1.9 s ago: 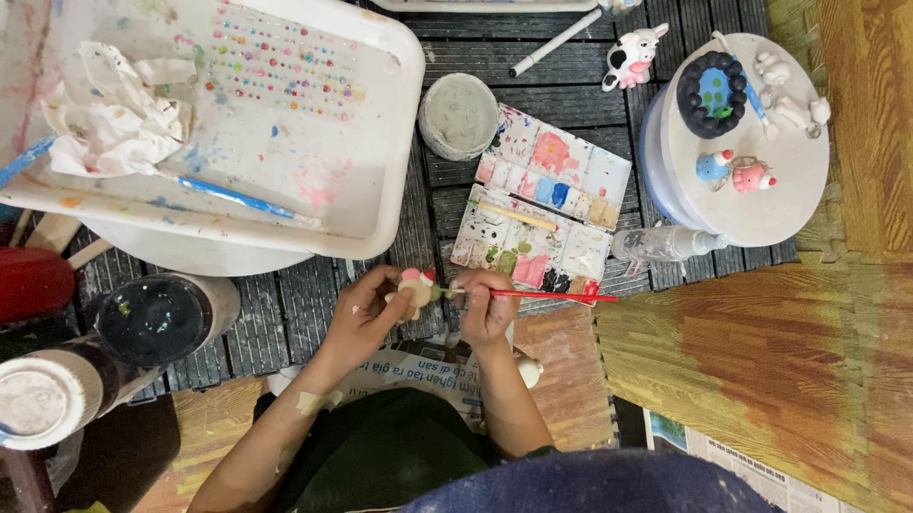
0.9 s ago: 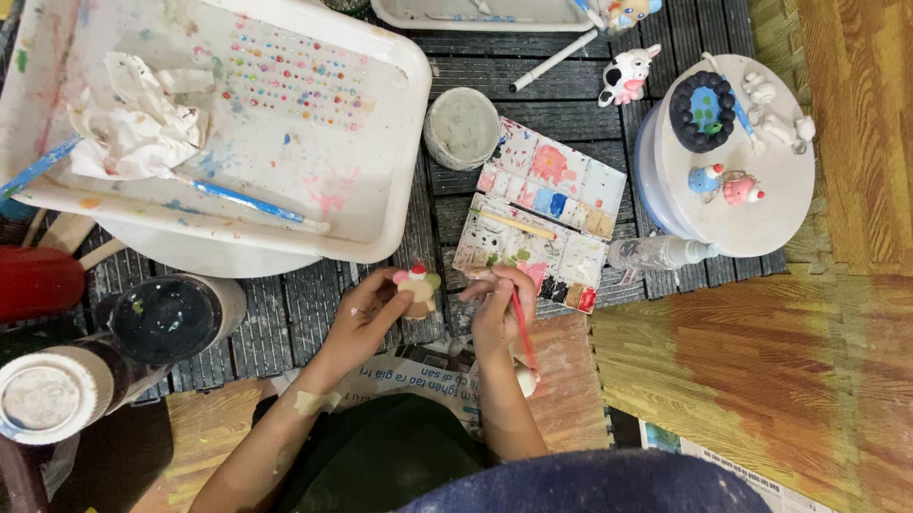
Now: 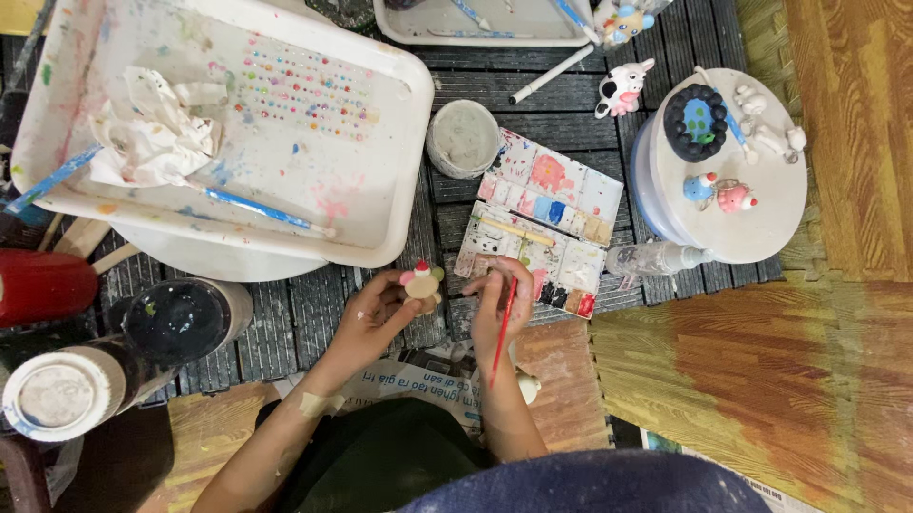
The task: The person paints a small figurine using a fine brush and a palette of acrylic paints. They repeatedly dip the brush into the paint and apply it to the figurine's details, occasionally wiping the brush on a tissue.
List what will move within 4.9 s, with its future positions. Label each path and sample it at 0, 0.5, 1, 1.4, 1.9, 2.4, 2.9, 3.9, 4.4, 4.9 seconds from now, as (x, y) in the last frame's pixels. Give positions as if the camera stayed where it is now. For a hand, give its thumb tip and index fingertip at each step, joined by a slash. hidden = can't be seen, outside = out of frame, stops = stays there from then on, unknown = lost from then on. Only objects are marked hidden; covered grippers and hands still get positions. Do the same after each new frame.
ice cream figurine keychain: (421, 285) (422, 285) (425, 285) (419, 287) (417, 285) (424, 286) (429, 287) (347, 324) (169, 247) (219, 228)
red fine paintbrush: (504, 325) (445, 353) (447, 351) (449, 355) (461, 353) (555, 354) (563, 346) outside outside outside
left hand: (417, 305)/(417, 279) (412, 302)/(414, 278) (411, 303)/(416, 282) (405, 301)/(413, 280) (404, 298)/(410, 278) (413, 300)/(413, 274) (419, 300)/(420, 280) (335, 340)/(313, 329) (171, 273)/(160, 259) (225, 252)/(207, 248)
right hand: (493, 270)/(497, 258) (412, 315)/(456, 300) (416, 313)/(452, 299) (412, 319)/(453, 307) (435, 308)/(454, 299) (569, 329)/(547, 325) (568, 333)/(553, 334) outside outside outside

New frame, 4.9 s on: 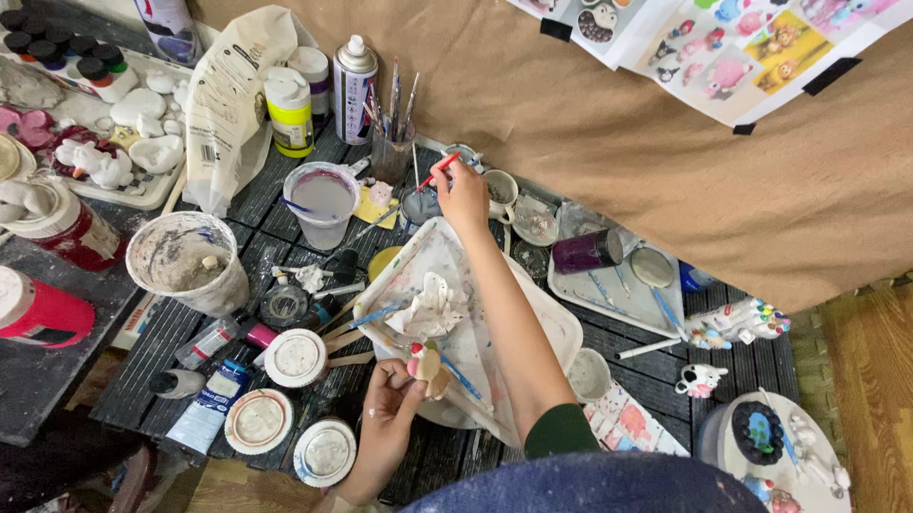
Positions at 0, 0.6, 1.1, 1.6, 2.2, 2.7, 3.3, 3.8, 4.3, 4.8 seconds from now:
red fine paintbrush: (437, 172) (452, 173) (437, 193) (425, 188) (452, 174) (440, 171) (441, 175) (436, 188) (446, 177) (449, 176)
right hand: (435, 169)/(440, 170) (455, 164)/(457, 163) (426, 196)/(430, 197) (412, 190)/(423, 198) (446, 164)/(452, 173) (436, 172)/(441, 170) (436, 174)/(443, 172) (423, 195)/(436, 196) (435, 173)/(445, 181) (442, 172)/(451, 176)

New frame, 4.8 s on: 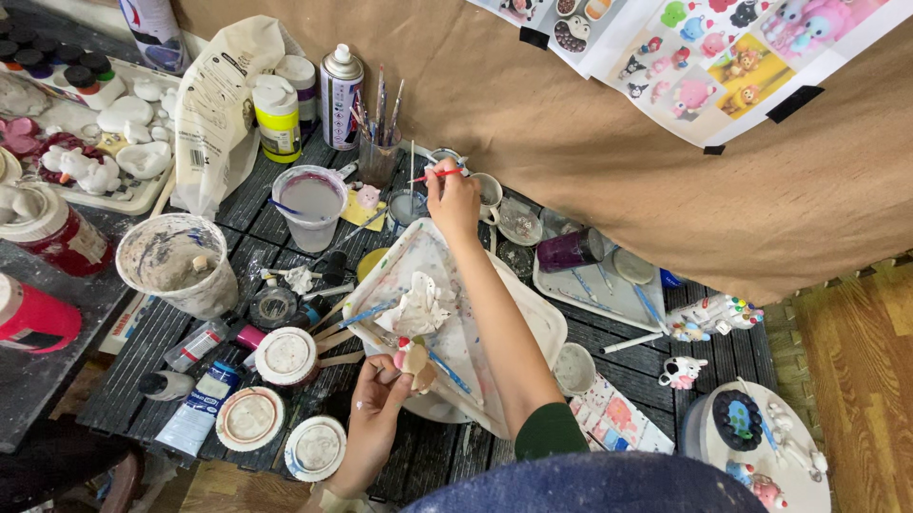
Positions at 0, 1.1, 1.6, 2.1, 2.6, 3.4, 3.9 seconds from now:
ice cream figurine keychain: (414, 361) (417, 360) (419, 353) (503, 477) (509, 509) (478, 496) (480, 489)
red fine paintbrush: (434, 175) (425, 180) (518, 260) outside outside outside outside
left hand: (407, 378)/(401, 370) (409, 377)/(404, 370) (411, 373)/(407, 363) (495, 504)/(476, 480) outside/(490, 505) (471, 510)/(468, 470) (473, 512)/(468, 466)
right hand: (427, 171)/(436, 176) (416, 182)/(423, 185) (511, 266)/(500, 264) outside outside outside outside

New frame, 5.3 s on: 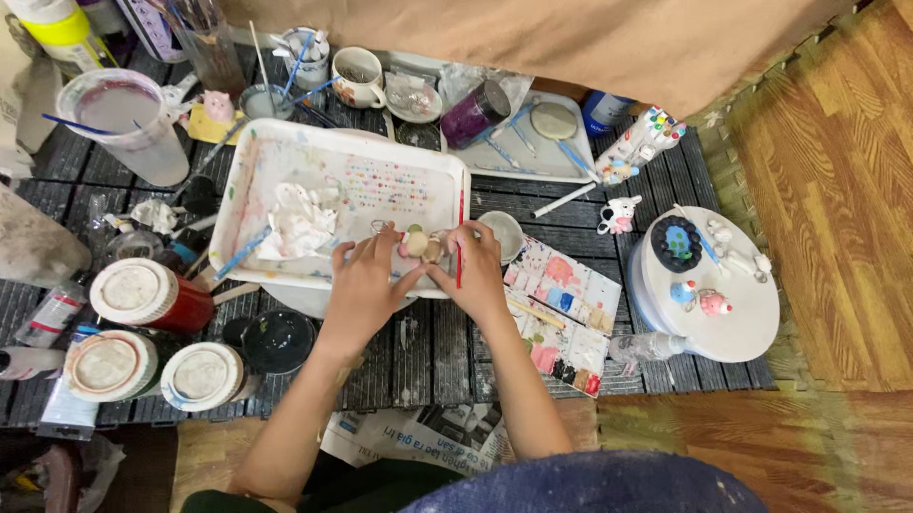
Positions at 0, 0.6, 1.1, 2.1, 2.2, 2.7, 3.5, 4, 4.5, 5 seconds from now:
red fine paintbrush: (461, 237) (464, 243) (468, 291) (360, 288) (358, 287) (352, 296) (370, 288) (365, 295) (374, 297) (387, 302)
crumpled white tissue: (298, 224) (298, 224) (300, 205) (291, 217) (291, 216) (282, 222) (298, 228) (298, 221) (298, 225) (304, 229)
left hand: (425, 270)/(393, 227) (378, 261)/(361, 237) (304, 234)/(297, 218) (275, 247)/(264, 229) (292, 253)/(259, 225) (291, 247)/(251, 225) (310, 261)/(284, 229) (307, 262)/(280, 223) (308, 262)/(277, 240) (318, 263)/(284, 240)
right hand: (426, 268)/(454, 249) (424, 272)/(455, 252) (483, 299)/(473, 291) (370, 301)/(364, 292) (369, 304)/(363, 293) (363, 312)/(358, 303) (385, 307)/(379, 298) (378, 312)/(371, 304) (392, 309)/(384, 307) (409, 311)/(399, 313)

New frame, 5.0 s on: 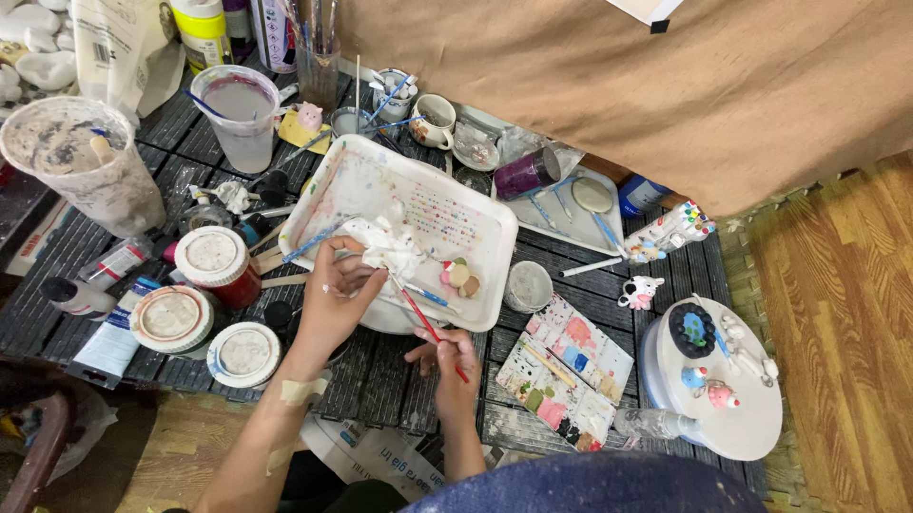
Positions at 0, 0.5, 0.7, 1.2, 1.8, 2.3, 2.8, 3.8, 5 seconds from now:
red fine paintbrush: (428, 326) (430, 328) (432, 329) (462, 343) (659, 480) outside outside outside (559, 312)
crumpled white tissue: (384, 244) (386, 249) (388, 241) (362, 230) (417, 199) stops
left hand: (384, 276)/(361, 249) (371, 272)/(363, 250) (363, 261)/(369, 251) (373, 249)/(348, 238) (485, 345)/(482, 304) (510, 421)/(514, 412) (503, 424)/(508, 411) (502, 422)/(508, 412) (451, 379)/(455, 363)
right hand: (447, 340)/(437, 340) (449, 341)/(435, 337) (451, 342)/(439, 337) (478, 353)/(464, 352) (680, 492)/(670, 487) (630, 494)/(630, 493) (646, 506)/(644, 507) (644, 494)/(645, 496) (528, 307)/(522, 313)

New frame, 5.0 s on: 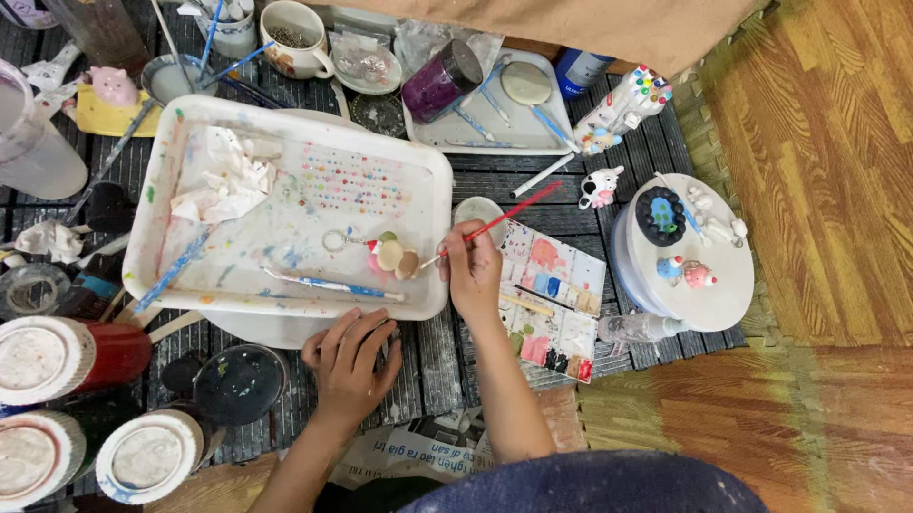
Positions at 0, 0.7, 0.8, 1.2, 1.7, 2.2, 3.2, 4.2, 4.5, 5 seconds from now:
red fine paintbrush: (489, 227) (553, 273) (618, 319) (652, 376) (642, 375) (648, 387) (486, 228) (494, 227) (521, 244) (496, 266)
left hand: (393, 339)/(390, 324) (393, 338)/(387, 326) (392, 336)/(385, 326) (391, 334)/(385, 325) (392, 335)/(384, 325) (393, 332)/(387, 323) (401, 345)/(393, 332) (398, 345)/(392, 332) (396, 344)/(388, 335) (392, 363)/(384, 350)
right hand: (453, 233)/(450, 241) (522, 272)/(519, 276) (584, 308)/(583, 311) (625, 359)/(620, 362) (613, 358)/(612, 360) (616, 367)/(618, 364) (440, 246)/(444, 252) (451, 242)/(451, 247) (474, 242)/(476, 245) (447, 264)/(447, 262)

